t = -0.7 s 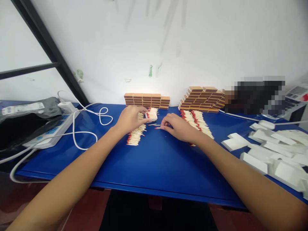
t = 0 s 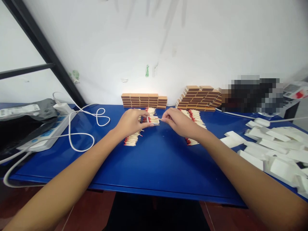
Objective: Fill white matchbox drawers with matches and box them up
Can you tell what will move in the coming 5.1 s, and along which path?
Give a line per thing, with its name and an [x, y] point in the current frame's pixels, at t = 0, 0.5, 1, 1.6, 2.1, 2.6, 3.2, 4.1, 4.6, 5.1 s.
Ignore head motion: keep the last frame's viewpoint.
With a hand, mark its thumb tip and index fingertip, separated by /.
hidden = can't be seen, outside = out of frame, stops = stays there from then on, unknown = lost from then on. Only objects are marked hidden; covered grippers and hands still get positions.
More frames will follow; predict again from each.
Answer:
white matchbox drawer full of matches: [154, 121] [158, 123] [158, 123] [157, 121] [155, 120] [155, 118] [149, 112] [155, 117] [155, 118] hidden
orange matchbox sleeve: hidden hidden hidden hidden hidden [192, 83] [178, 104] [169, 116] [163, 117] [159, 116]
left hand: [154, 125]/[150, 118] [159, 129]/[155, 123] [158, 128]/[154, 122] [157, 127]/[153, 122] [155, 125]/[151, 118] [155, 124]/[151, 116] [150, 116]/[146, 110] [155, 122]/[152, 115] [158, 125]/[154, 117] [159, 131]/[154, 116]
right hand: [163, 119]/[164, 122] [161, 119]/[161, 122] [161, 119]/[161, 121] [161, 118]/[162, 120] [164, 96]/[168, 102] [187, 83]/[191, 83] [174, 107]/[179, 104] [165, 123]/[166, 116] [161, 124]/[162, 116] [162, 124]/[158, 115]

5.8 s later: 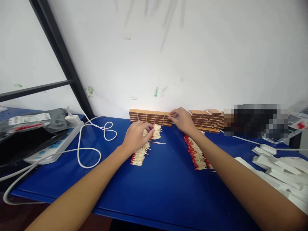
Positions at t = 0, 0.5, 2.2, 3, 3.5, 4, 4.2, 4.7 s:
white matchbox drawer: [242, 162] [242, 162] hidden [174, 157] [173, 157] [162, 140] [162, 144] [162, 150]
few red-tipped matches: [159, 143] [159, 143] [159, 143] hidden hidden hidden [169, 147] [166, 144]
left hand: [153, 130]/[153, 128] [153, 130]/[153, 129] [156, 132]/[155, 133] [170, 164]/[170, 147] [167, 162]/[166, 156] [158, 143]/[156, 139] [159, 147]/[156, 142] [156, 154]/[155, 148]

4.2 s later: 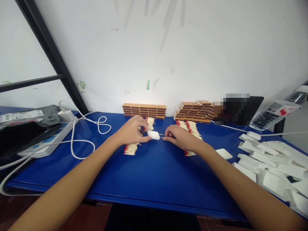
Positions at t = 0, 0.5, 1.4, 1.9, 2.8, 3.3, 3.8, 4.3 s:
white matchbox drawer: [154, 135] [153, 140] [160, 141] [163, 144] [165, 146] stops
few red-tipped matches: [162, 138] [159, 136] [159, 142] [162, 145] [164, 147] hidden hidden hidden
small bunch of red-tipped matches: hidden hidden hidden hidden [189, 149] [170, 146] [168, 148] hidden
left hand: [151, 138]/[148, 133] [149, 145]/[147, 139] [155, 146]/[153, 141] [158, 150]/[156, 144] [160, 152]/[158, 146] [164, 152]/[164, 146] [163, 153]/[163, 148] [160, 151]/[159, 147]
right hand: [165, 137]/[167, 139] [160, 135]/[162, 135] [193, 143]/[195, 143] [197, 155]/[195, 154] [194, 151]/[192, 151] [175, 149]/[174, 149] [173, 150]/[173, 152] [193, 152]/[193, 149]

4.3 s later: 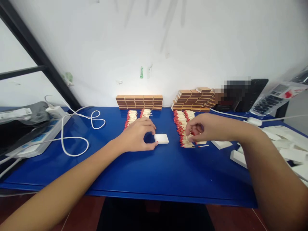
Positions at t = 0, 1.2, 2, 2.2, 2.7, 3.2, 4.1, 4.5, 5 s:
small bunch of red-tipped matches: [188, 142] [177, 138] [163, 140] [163, 141] [163, 141] hidden hidden hidden hidden
small bunch of red-tipped matches: hidden hidden hidden hidden hidden [187, 147] [185, 146] [184, 146] [165, 140]
right hand: [190, 142]/[190, 139] [180, 142]/[184, 142] [166, 142]/[168, 142] [165, 142]/[168, 144] [166, 141]/[170, 144] [178, 138]/[186, 138] [192, 148]/[191, 149] [192, 149]/[193, 150] [170, 143]/[170, 144]

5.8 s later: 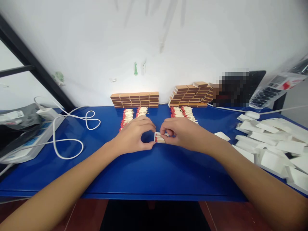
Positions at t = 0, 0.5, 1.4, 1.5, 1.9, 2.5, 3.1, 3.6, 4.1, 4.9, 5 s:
small bunch of red-tipped matches: hidden hidden hidden hidden hidden hidden [183, 143] [181, 145] [177, 138] [161, 137] [161, 136]
right hand: [166, 136]/[166, 137] [166, 135]/[167, 136] [167, 136]/[167, 136] [167, 136]/[167, 136] [168, 134]/[169, 135] [167, 134]/[167, 136] [170, 130]/[174, 131] [185, 146]/[187, 148] [177, 140]/[183, 141] [170, 142]/[171, 143] [169, 141]/[171, 142]

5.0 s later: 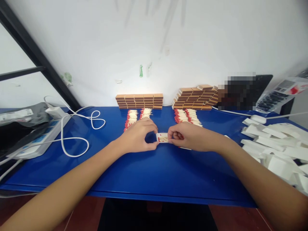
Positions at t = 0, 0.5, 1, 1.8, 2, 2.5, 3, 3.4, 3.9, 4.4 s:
small bunch of red-tipped matches: hidden hidden hidden [188, 144] [187, 144] [184, 143] [165, 139] [164, 139] hidden hidden
right hand: [173, 143]/[174, 144] [167, 138]/[168, 140] [170, 136]/[169, 139] [196, 149]/[196, 149] [198, 149]/[195, 150] [192, 147]/[191, 146] [172, 141]/[171, 141] [166, 136]/[170, 139] [185, 151]/[190, 152] [191, 147]/[190, 145]

